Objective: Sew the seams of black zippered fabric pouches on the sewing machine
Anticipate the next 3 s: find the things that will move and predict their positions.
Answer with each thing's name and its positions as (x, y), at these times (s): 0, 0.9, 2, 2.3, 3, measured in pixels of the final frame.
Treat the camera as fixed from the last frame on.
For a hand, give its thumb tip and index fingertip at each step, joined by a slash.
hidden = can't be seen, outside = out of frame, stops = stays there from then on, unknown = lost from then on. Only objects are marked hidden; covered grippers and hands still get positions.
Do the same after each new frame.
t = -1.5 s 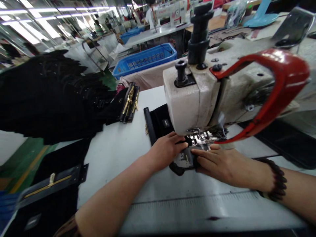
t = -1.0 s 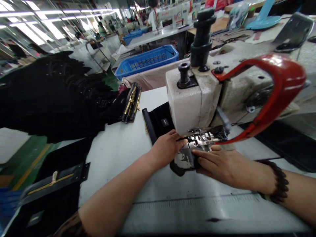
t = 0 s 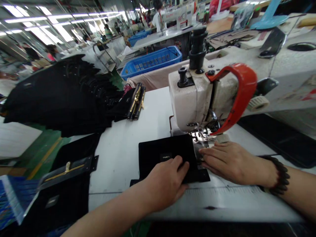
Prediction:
black zippered fabric pouch: (165, 155) (168, 158) (165, 140) (163, 137) (163, 135)
left hand: (187, 189)/(189, 165) (186, 180)/(198, 160) (185, 155)/(193, 147) (183, 148)/(190, 144) (183, 150)/(192, 143)
right hand: (206, 165)/(206, 164) (219, 181)/(202, 174) (203, 155)/(197, 156) (198, 149)/(195, 140) (208, 157)/(210, 155)

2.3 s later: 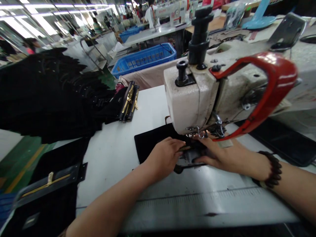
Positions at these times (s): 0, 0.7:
right hand: (196, 152)/(193, 142) (207, 160)/(209, 157)

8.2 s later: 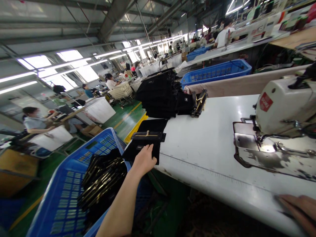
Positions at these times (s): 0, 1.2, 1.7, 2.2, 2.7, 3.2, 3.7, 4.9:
black zippered fabric pouch: (147, 139) hidden hidden (300, 229) (267, 219) (273, 220) (276, 219) (235, 170)
left hand: (152, 156)/(153, 144) (162, 152)/(160, 144) unknown

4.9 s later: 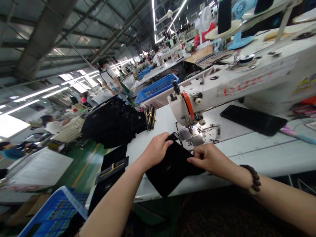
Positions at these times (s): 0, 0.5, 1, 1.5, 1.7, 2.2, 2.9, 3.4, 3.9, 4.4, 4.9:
black zippered fabric pouch: (172, 166) (176, 158) (176, 158) (181, 145) (182, 146) (183, 148) (181, 146) (181, 145) (181, 145) stops
left hand: (171, 141)/(171, 144) (184, 138)/(187, 138) (185, 139)/(187, 139) unknown
right hand: (188, 159)/(200, 163) (201, 151)/(189, 153) (197, 151)/(194, 156) (197, 136)/(194, 140) (200, 139)/(197, 143) unknown

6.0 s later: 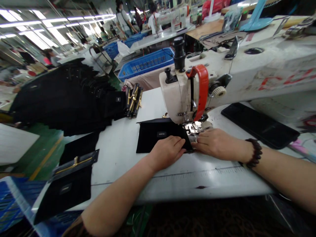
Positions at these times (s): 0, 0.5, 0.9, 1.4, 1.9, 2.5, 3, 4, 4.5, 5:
black zippered fabric pouch: (161, 134) (159, 133) (161, 134) (162, 134) (161, 134) (158, 131) (156, 130) (159, 128) stops
left hand: (185, 149)/(185, 141) (180, 140)/(182, 138) (185, 147)/(187, 145) (187, 149)/(188, 147) (181, 140)/(184, 139) (182, 136)/(185, 138) (178, 133)/(183, 134) (184, 138)/(186, 137) (184, 141)/(185, 141) (185, 141)/(186, 141)
right hand: (195, 148)/(194, 147) (191, 146)/(189, 148) (193, 148)/(195, 152) (197, 155)/(194, 153) (193, 150)/(189, 147) (187, 149)/(184, 143) (190, 142)/(185, 143) (190, 140)/(188, 145) (191, 144)/(189, 147) (191, 147)/(189, 146)

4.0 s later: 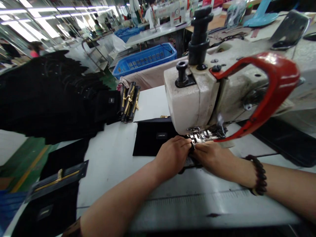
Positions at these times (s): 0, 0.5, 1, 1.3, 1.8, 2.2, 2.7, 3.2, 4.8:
black zippered fabric pouch: (160, 137) (161, 137) (161, 136) (162, 137) (161, 134) (159, 128) (158, 127) (162, 128) (180, 174)
left hand: (190, 150)/(193, 149) (191, 155)/(191, 153) (192, 155)/(192, 153) (193, 157)/(192, 155) (192, 154)/(192, 151) (186, 145)/(187, 144) (183, 142)/(185, 142) (161, 132)/(161, 123) unknown
right hand: (197, 151)/(195, 156) (200, 160)/(196, 160) (199, 162)/(196, 159) (201, 163)/(199, 160) (200, 156)/(197, 152) (197, 152)/(195, 147) (197, 153)/(195, 147) (198, 154)/(193, 147) (229, 206)/(229, 211)

